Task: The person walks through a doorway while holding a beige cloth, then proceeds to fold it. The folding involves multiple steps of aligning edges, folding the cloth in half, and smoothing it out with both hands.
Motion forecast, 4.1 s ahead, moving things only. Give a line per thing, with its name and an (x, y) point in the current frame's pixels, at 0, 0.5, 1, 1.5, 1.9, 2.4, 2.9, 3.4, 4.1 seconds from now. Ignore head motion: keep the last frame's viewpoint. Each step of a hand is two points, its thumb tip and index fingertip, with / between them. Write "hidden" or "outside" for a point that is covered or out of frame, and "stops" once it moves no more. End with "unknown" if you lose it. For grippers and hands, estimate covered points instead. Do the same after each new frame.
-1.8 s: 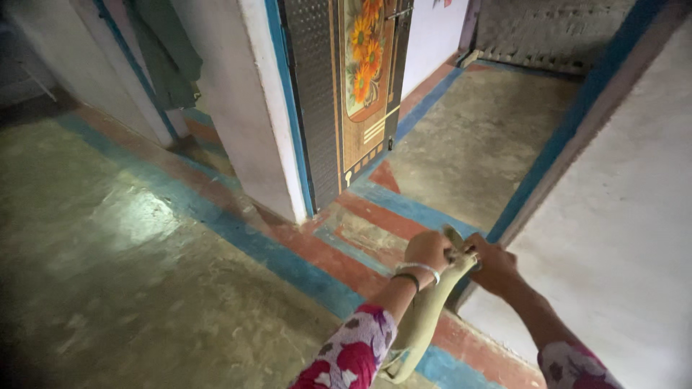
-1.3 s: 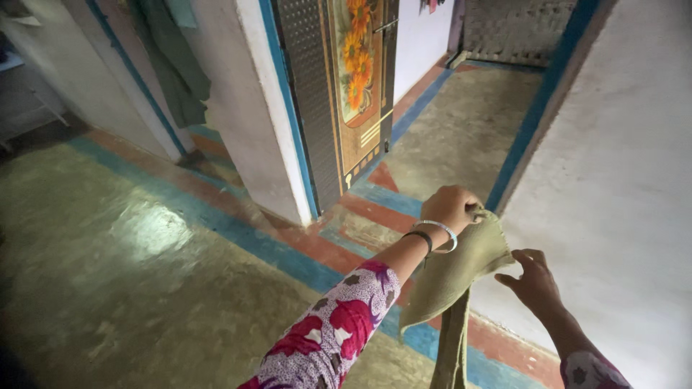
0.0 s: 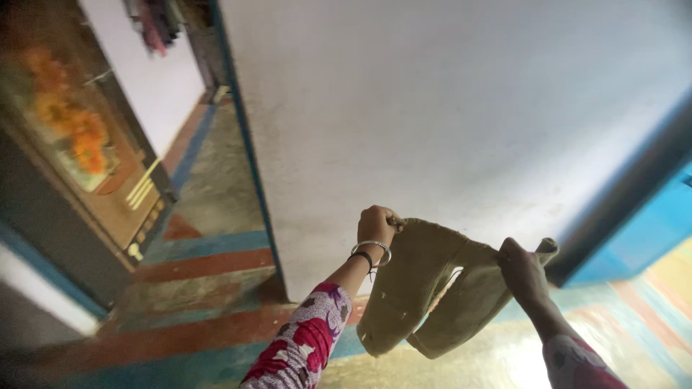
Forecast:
beige cloth mat: (446, 286) (534, 297) (599, 317) (665, 305) outside outside outside outside outside
left hand: (399, 225)/(401, 222) (493, 216)/(497, 214) (555, 224)/(560, 221) (629, 220)/(630, 220) (668, 210)/(671, 209) outside outside outside outside
right hand: (498, 254)/(502, 252) (629, 272)/(635, 271) outside outside outside outside outside outside outside

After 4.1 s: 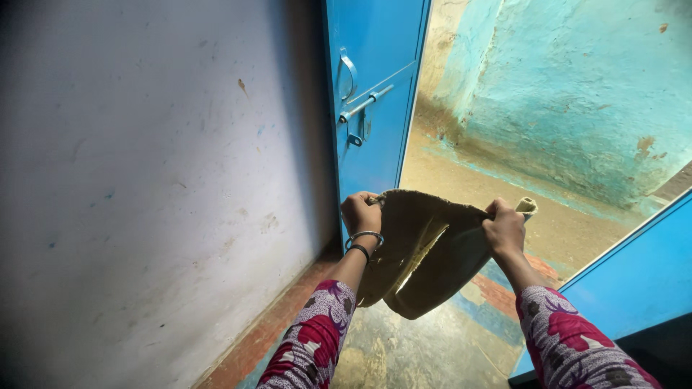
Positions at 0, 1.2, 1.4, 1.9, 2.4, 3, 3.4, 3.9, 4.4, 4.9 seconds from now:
beige cloth mat: (430, 249) (435, 201) (437, 201) (438, 197) (447, 159) (451, 153) (445, 183) (427, 184) (426, 200) (421, 198)
left hand: (379, 198)/(377, 196) (394, 165)/(392, 164) (395, 163)/(392, 162) (397, 156)/(394, 155) (434, 110)/(431, 107) (405, 115)/(405, 113) (407, 129)/(411, 124) (420, 136)/(401, 123) (445, 150)/(435, 142) (413, 157)/(420, 150)
right hand: (489, 218)/(490, 211) (485, 180)/(486, 176) (485, 177)/(486, 173) (484, 166)/(485, 161) (472, 122)/(469, 107) (500, 122)/(495, 114) (479, 139)/(476, 132) (465, 147)/(456, 142) (441, 146)/(433, 139) (454, 179)/(450, 152)

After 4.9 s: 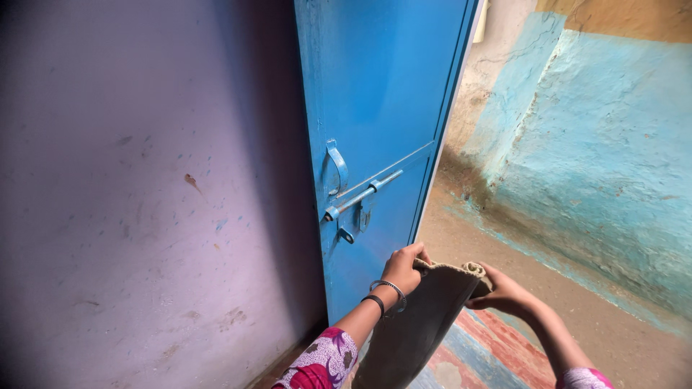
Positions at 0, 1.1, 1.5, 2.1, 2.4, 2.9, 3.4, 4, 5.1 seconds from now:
beige cloth mat: (422, 322) (437, 311) (440, 289) (442, 303) (435, 305) (442, 275) (443, 267) (439, 288) (430, 281)
left hand: (416, 269)/(425, 261) (433, 253)/(428, 258) (422, 239)/(418, 243) (422, 254)/(416, 256) (430, 241)/(425, 241) (438, 217)/(429, 218) (433, 205)/(429, 207) (423, 230)/(421, 231) (409, 229)/(408, 230)
right hand: (467, 302)/(465, 262) (488, 260)/(480, 249) (493, 251)/(491, 240) (488, 263)/(482, 255) (496, 248)/(489, 237) (503, 217)/(494, 208) (506, 209)/(494, 198) (484, 243)/(478, 233) (482, 231)/(476, 221)

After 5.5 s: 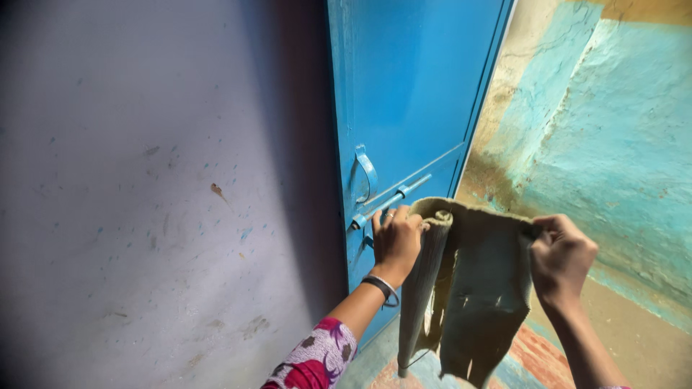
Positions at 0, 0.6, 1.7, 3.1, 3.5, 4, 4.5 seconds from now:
beige cloth mat: (463, 286) (455, 281) (442, 290) (418, 301) (421, 314) (419, 297) (415, 298)
left hand: (419, 225)/(419, 226) (404, 220)/(405, 222) (396, 231)/(392, 236) (427, 253)/(430, 217) (429, 245)/(428, 216) (427, 209)/(420, 188) (422, 211)/(416, 188)
right hand: (540, 233)/(531, 222) (541, 238)/(530, 221) (501, 241)/(497, 230) (438, 240)/(438, 233) (438, 232)/(433, 232) (468, 232)/(455, 223) (463, 236)/(448, 235)

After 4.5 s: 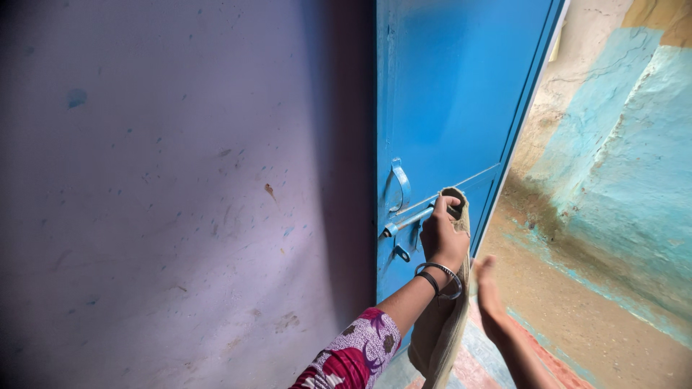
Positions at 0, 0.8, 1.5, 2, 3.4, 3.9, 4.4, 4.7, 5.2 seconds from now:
beige cloth mat: (446, 313) (443, 311) (491, 278) (490, 275) (455, 249) (451, 251) (454, 254) (450, 253) (458, 278)
left hand: (459, 228)/(455, 205) (462, 229)/(452, 206) (493, 274)/(472, 246) (477, 294)/(448, 261) (433, 241)/(438, 250) (425, 239)/(430, 250) (424, 238)/(427, 249) (426, 238)/(430, 240) (445, 263)/(449, 263)
right hand: (499, 257)/(483, 257) (449, 275)/(478, 245) (515, 250)/(515, 247) (531, 244)/(535, 237) (465, 271)/(481, 247) (471, 273)/(477, 257) (473, 269)/(481, 251) (460, 267)/(473, 247) (475, 264)/(482, 249)

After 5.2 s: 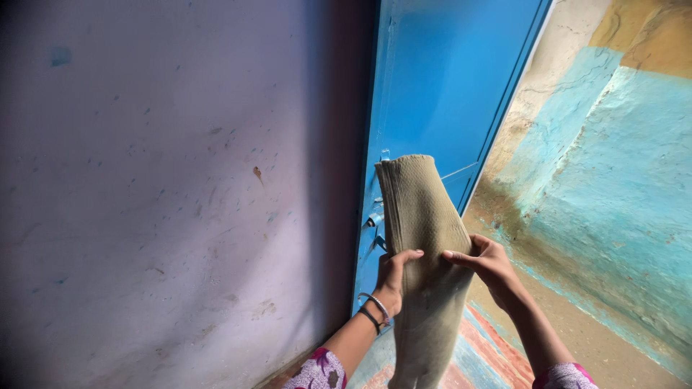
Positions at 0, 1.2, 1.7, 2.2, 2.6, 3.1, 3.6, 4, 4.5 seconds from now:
beige cloth mat: (430, 268) (423, 267) (435, 270) (435, 279) (446, 282) (458, 276) (462, 283) (451, 284) (442, 288)
left hand: (419, 253)/(423, 253) (428, 269)/(430, 269) (445, 273)/(440, 239) (458, 267)/(450, 237) (472, 280)/(455, 243) (429, 245)/(419, 248) (414, 231)/(418, 236) (419, 230)/(428, 243) (424, 237)/(411, 229)
right hand: (447, 254)/(454, 241) (406, 237)/(454, 220) (445, 226)/(444, 229) (452, 232)/(443, 233) (474, 246)/(453, 249) (499, 250)/(477, 250) (519, 252)/(497, 260) (497, 251)/(484, 260) (473, 260)/(463, 270)

